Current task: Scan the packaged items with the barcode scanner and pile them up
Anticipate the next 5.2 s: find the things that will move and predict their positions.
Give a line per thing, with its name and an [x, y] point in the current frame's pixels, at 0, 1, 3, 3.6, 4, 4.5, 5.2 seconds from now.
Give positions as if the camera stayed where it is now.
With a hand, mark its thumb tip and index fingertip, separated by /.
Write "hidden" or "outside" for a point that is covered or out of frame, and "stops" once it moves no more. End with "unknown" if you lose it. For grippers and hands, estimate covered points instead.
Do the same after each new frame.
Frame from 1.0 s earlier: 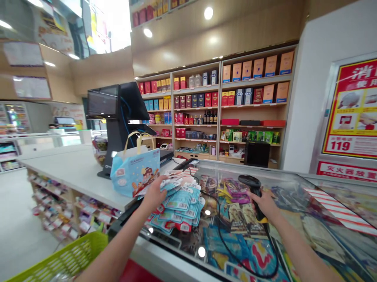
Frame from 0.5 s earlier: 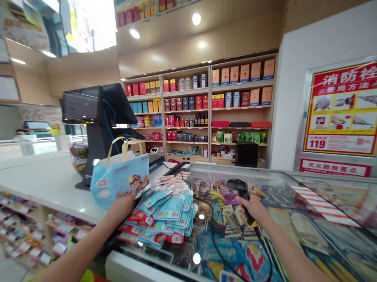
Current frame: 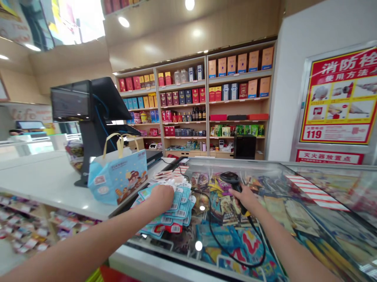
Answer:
black and yellow barcode scanner: [235, 185] [226, 182] [260, 201] [248, 197] [244, 200] stops
red and white spouted pouch: hidden [158, 197] [174, 174] [212, 179] stops
left hand: [171, 195]/[170, 198] [195, 201]/[197, 197] [173, 172]/[172, 172] [207, 177]/[207, 179] stops
right hand: [228, 190]/[233, 189] [223, 192]/[223, 186] [252, 203]/[252, 211] [240, 200]/[245, 205] [237, 207]/[244, 211] [235, 205]/[243, 213] [236, 206]/[242, 213]

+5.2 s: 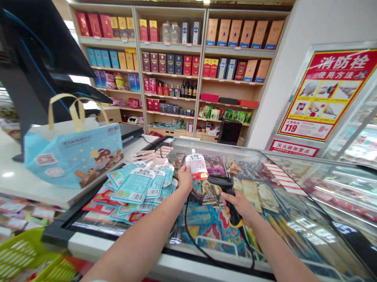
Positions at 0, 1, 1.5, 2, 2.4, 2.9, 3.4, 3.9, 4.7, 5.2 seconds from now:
black and yellow barcode scanner: [227, 190] [272, 190] [303, 195] [304, 201] [255, 186] [221, 176] [220, 177] [213, 184] [230, 181] [291, 184]
red and white spouted pouch: [196, 166] [247, 172] [267, 173] [269, 179] [269, 179] [269, 179] [269, 179] [269, 179] [269, 179] hidden
blue spouted pouch: [135, 186] [135, 186] [135, 186] [135, 186] [135, 186] [132, 186] [184, 157] [181, 160] [197, 164] [235, 169]
left hand: [191, 163]/[192, 166] [244, 172]/[244, 169] [265, 170]/[266, 171] [244, 169]/[243, 168] [167, 172]/[163, 164] [127, 177]/[123, 178] [173, 155]/[175, 155] [171, 160]/[173, 160] [191, 161]/[191, 161] unknown
right hand: [220, 193]/[224, 200] [262, 186]/[264, 195] [290, 189]/[291, 197] [287, 196]/[291, 200] [245, 185]/[249, 192] [212, 175]/[216, 183] [213, 182]/[218, 186] [206, 190]/[209, 192] [221, 185]/[226, 189] [278, 182]/[284, 190]

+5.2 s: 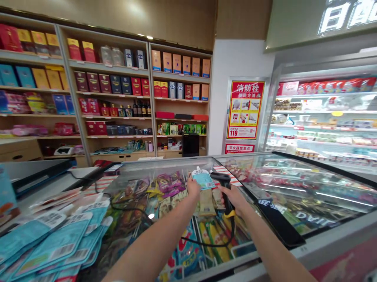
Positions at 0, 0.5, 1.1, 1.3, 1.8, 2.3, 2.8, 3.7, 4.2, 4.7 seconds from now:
black and yellow barcode scanner: [224, 184] [230, 183] [183, 189] [166, 194] [163, 202] [158, 201] [154, 207] [154, 208] [204, 189] [229, 184]
blue spouted pouch: [183, 184] [213, 178] [214, 183] stops
blue spouted pouch: [24, 235] [24, 235] [24, 235] [24, 235] [14, 248] [79, 215] [123, 192] [126, 192] [184, 184] [211, 179]
right hand: [216, 185]/[221, 191] [220, 184]/[225, 189] [175, 194]/[182, 198] [156, 200]/[163, 203] [154, 210]/[160, 215] [148, 211]/[156, 214] [145, 218]/[152, 218] [145, 218]/[153, 219] [196, 193]/[202, 199] [219, 188]/[224, 191]

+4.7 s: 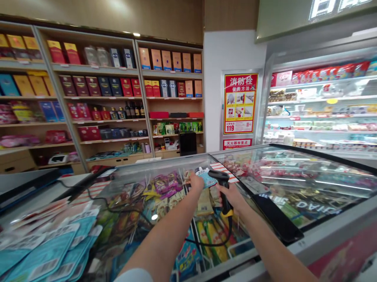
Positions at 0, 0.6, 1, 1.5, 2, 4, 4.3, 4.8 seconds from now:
black and yellow barcode scanner: [223, 182] [184, 196] [146, 207] [147, 213] [142, 216] [187, 194] [215, 187] [214, 189]
blue spouted pouch: [206, 178] [201, 186] [201, 186] [201, 186] [201, 186] [201, 186] hidden hidden
blue spouted pouch: outside outside outside outside [59, 219] hidden hidden hidden
left hand: [199, 178]/[198, 174] [169, 181]/[166, 182] [83, 218]/[83, 212] outside [47, 216]/[48, 222] unknown
right hand: [212, 187]/[219, 190] [175, 203]/[183, 208] [138, 214]/[144, 222] [137, 223]/[145, 230] [129, 227]/[140, 228] [178, 199]/[185, 203] [205, 190]/[211, 195] [205, 193]/[211, 199]

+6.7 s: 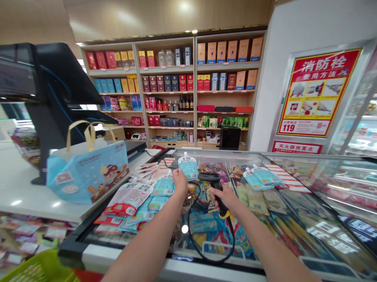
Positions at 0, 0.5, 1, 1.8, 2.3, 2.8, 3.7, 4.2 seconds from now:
black and yellow barcode scanner: [214, 183] [213, 186] [217, 184] [292, 178] [285, 181] [233, 178] [211, 182] [209, 186]
blue spouted pouch: [188, 168] [189, 169] [216, 170] [258, 172] [258, 177] stops
blue spouted pouch: [164, 186] [164, 186] [164, 186] [164, 186] [164, 186] [169, 178] [178, 165] hidden
right hand: [208, 189]/[213, 194] [207, 192]/[213, 199] [210, 188]/[215, 193] [280, 179]/[288, 186] [275, 182]/[283, 188] [224, 182]/[231, 185] [204, 186]/[209, 191] [203, 190]/[208, 196]

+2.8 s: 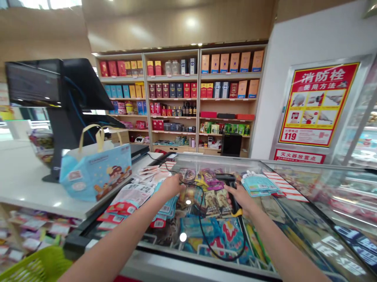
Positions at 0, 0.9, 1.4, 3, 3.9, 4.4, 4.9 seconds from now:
black and yellow barcode scanner: [230, 183] [209, 186] [206, 189] [258, 185] [270, 185] [226, 185] [206, 186]
blue spouted pouch: [170, 180] [178, 168] hidden [231, 173] [252, 180] [254, 183] [254, 183]
left hand: [183, 188]/[179, 183] [173, 165]/[172, 170] unknown
right hand: [221, 186]/[228, 189] [202, 189]/[206, 194] [200, 193]/[205, 199] [250, 187]/[257, 192] [258, 187]/[264, 193] [218, 188]/[223, 193] [199, 189]/[203, 195]

